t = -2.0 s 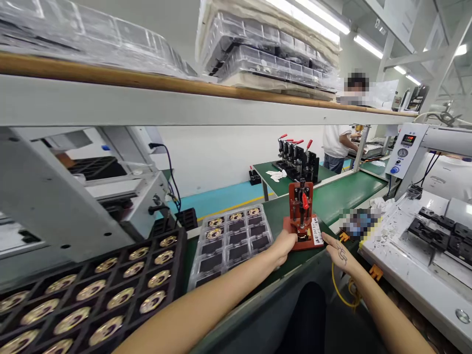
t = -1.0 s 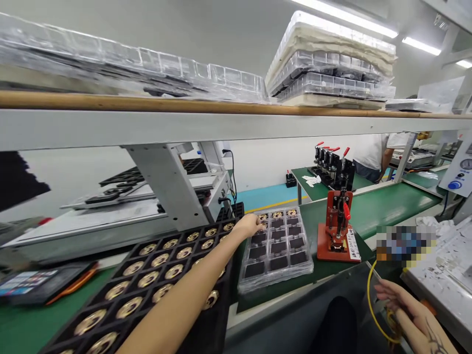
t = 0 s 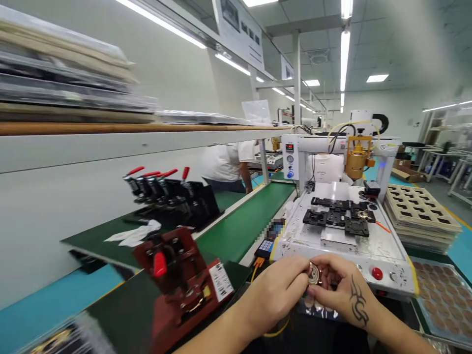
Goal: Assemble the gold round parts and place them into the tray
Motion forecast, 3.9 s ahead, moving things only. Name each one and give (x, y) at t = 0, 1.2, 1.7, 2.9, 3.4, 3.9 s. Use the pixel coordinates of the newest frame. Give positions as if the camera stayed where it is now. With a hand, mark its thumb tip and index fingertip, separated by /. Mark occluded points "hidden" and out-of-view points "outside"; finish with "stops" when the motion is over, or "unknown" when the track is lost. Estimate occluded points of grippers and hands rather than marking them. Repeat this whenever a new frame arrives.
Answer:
gold watch case: (313, 273) (393, 223) (360, 212) (357, 202) stops
gold watch case: (363, 214) (361, 201) (335, 203) (343, 311) (343, 315) (348, 306)
left hand: (310, 282)/(310, 291) (368, 205)/(365, 202) (339, 213)/(340, 207) (343, 333)/(351, 316) (342, 337)/(349, 321) (349, 326)/(354, 310)
right hand: (306, 293)/(305, 270) (387, 226)/(387, 221) (358, 214)/(359, 214) (358, 304)/(350, 300) (358, 321)/(349, 319) (380, 316)/(377, 313)

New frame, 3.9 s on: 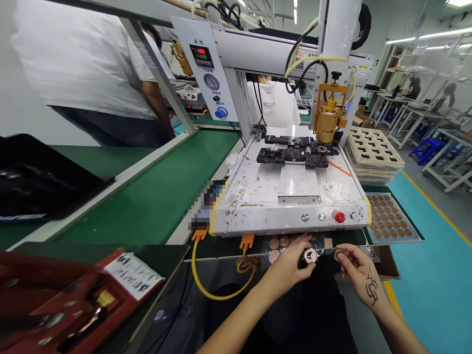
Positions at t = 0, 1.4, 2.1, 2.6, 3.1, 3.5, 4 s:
gold watch case: (310, 256) (287, 284) (289, 287) (284, 289) (260, 290) (213, 323) (173, 300)
round copper-colored disc: (339, 255) (295, 282) (295, 285) (290, 282) (269, 282) (234, 300) (199, 278)
left hand: (311, 267)/(315, 253) (285, 283)/(296, 263) (290, 289)/(299, 266) (288, 294)/(289, 260) (271, 290)/(271, 290) (238, 318)/(239, 303) unknown
right hand: (339, 254)/(336, 250) (302, 275)/(308, 284) (300, 277)/(306, 288) (296, 285)/(290, 281) (272, 292)/(272, 276) (251, 300)/(224, 294) (199, 293)/(186, 276)

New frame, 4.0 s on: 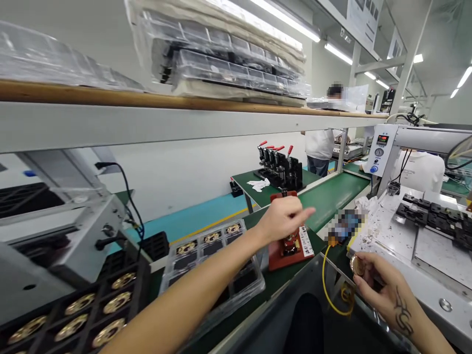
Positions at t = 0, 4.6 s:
gold watch case: (233, 228) (315, 264)
left hand: (314, 206)/(293, 220) (309, 258)/(306, 258)
right hand: (355, 276)/(352, 259) (397, 302)/(383, 317)

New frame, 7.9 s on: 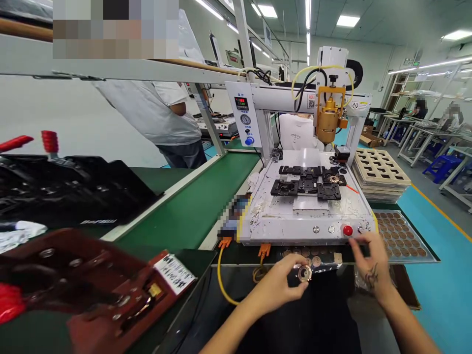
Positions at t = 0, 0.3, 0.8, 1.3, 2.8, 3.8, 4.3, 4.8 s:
gold watch case: (305, 273) (309, 273) (310, 274) (314, 268) (307, 286) (307, 285) (292, 275) (269, 284)
round copper-colored disc: hidden hidden hidden (339, 267) (307, 287) (307, 283) (291, 275) (267, 286)
left hand: (303, 283)/(309, 268) (310, 284)/(316, 271) (309, 285)/(315, 274) (316, 279)/(318, 267) (300, 285)/(309, 269) (305, 294)/(306, 268) (291, 282)/(290, 279) (246, 287)/(246, 282)
right hand: (350, 243)/(351, 243) (319, 261)/(314, 260) (323, 275)/(315, 277) (340, 265)/(338, 262) (312, 280)/(317, 292) (311, 288)/(309, 283) (294, 278)/(295, 271) (277, 293)/(260, 278)

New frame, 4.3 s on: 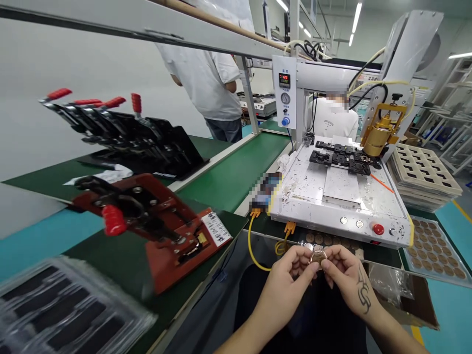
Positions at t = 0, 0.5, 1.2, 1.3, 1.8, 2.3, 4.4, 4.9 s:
gold watch case: (318, 257) (296, 262) (242, 232) (237, 235) (212, 232) (183, 253) (182, 258) (182, 258)
gold watch case: (190, 253) (190, 253) (190, 253) (190, 253) (185, 250) (104, 292) hidden hidden
gold watch case: hidden outside outside outside outside outside outside (184, 268)
round copper-colored disc: hidden hidden (152, 267) (152, 267) (167, 259) (44, 318) hidden hidden
round copper-colored disc: (318, 257) (298, 261) (244, 231) (240, 234) (213, 231) (184, 252) hidden hidden
red toggle press lever: (114, 220) (114, 220) outside (19, 158) stops
left hand: (319, 263)/(316, 260) (282, 257)/(281, 252) outside outside (193, 256)/(194, 247) (99, 305)/(106, 291) outside (141, 281)/(152, 284)
right hand: (322, 260)/(321, 255) (304, 269)/(291, 252) (243, 241)/(240, 227) (240, 242)/(236, 229) (215, 237)/(211, 231) (173, 258)/(178, 250) unknown

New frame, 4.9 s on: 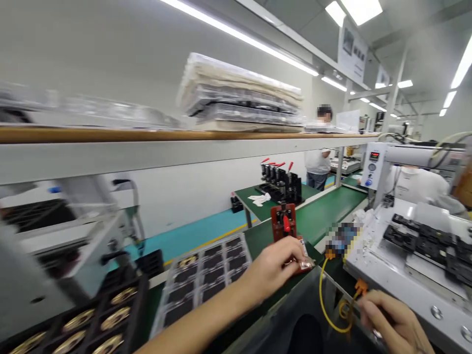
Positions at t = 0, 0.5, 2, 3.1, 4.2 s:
gold watch case: hidden outside outside (426, 268) (405, 335)
gold watch case: (305, 264) (419, 286) outside outside outside
left hand: (297, 257)/(299, 262) (406, 288)/(408, 295) outside (411, 281)/(418, 269) outside/(407, 349)
right hand: (358, 304)/(352, 300) (395, 299)/(395, 279) outside outside outside

